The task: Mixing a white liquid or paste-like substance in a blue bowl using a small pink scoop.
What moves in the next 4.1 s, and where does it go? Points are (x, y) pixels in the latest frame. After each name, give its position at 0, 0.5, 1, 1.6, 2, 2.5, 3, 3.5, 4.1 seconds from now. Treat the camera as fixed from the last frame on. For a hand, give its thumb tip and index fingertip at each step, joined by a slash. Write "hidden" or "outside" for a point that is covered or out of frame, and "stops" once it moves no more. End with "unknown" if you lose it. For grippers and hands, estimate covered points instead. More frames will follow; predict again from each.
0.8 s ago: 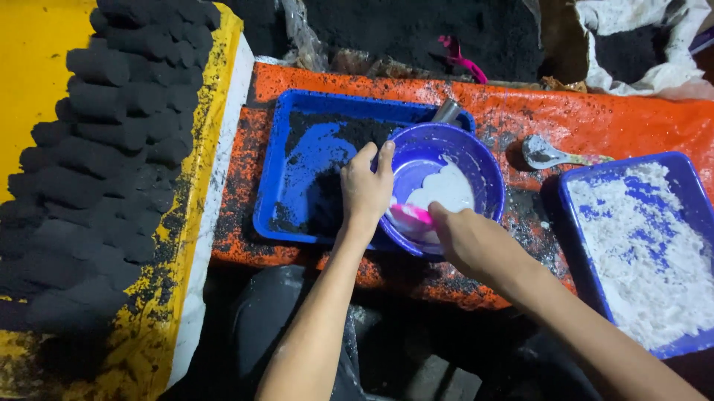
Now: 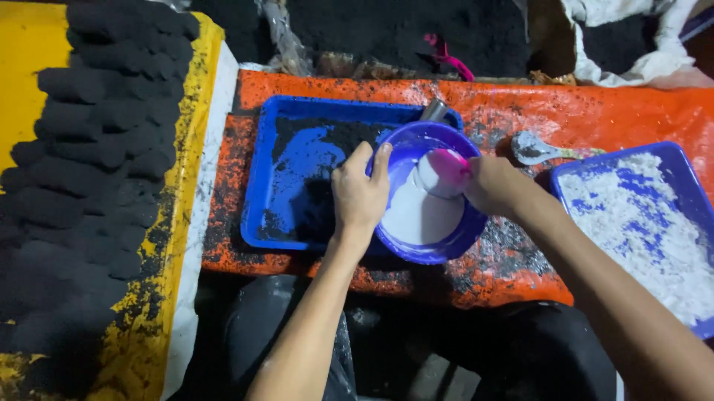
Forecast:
pink plastic scoop: (457, 168) (429, 180) (423, 225) (461, 176) (456, 196) (434, 210) (429, 217) (477, 194) (502, 179)
round blue bowl: (430, 193) (426, 194) (429, 194) (428, 196) (426, 201) (429, 199) (434, 195) (444, 190) (442, 190)
right hand: (460, 183)/(466, 185) (431, 198)/(434, 204) (439, 241)/(443, 251) (487, 188)/(482, 176) (476, 208)/(472, 212) (440, 226)/(444, 237) (444, 231)/(447, 236) (496, 195)/(502, 203) (518, 182)/(518, 182)

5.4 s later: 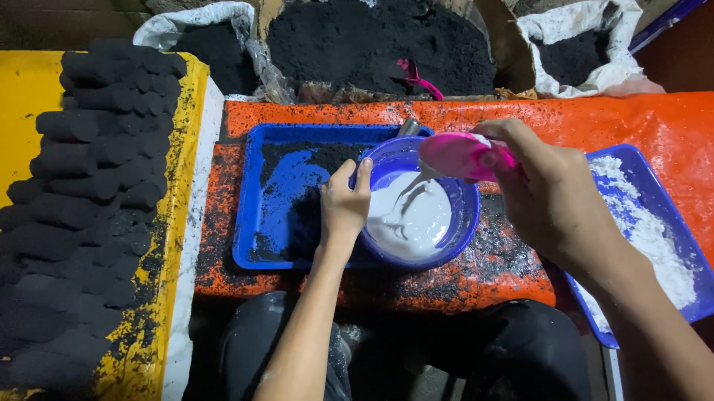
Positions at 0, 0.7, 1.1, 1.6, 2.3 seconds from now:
pink plastic scoop: (482, 158) (455, 168) (455, 176) (452, 190) (445, 195)
left hand: (365, 160)/(359, 191) (365, 160)/(357, 189) (365, 161)/(358, 187) (370, 161)/(367, 173) (368, 161)/(365, 179)
right hand: (496, 159)/(483, 137) (458, 170)/(461, 180) (459, 174)/(449, 168) (457, 186)/(449, 176) (460, 191)/(452, 187)

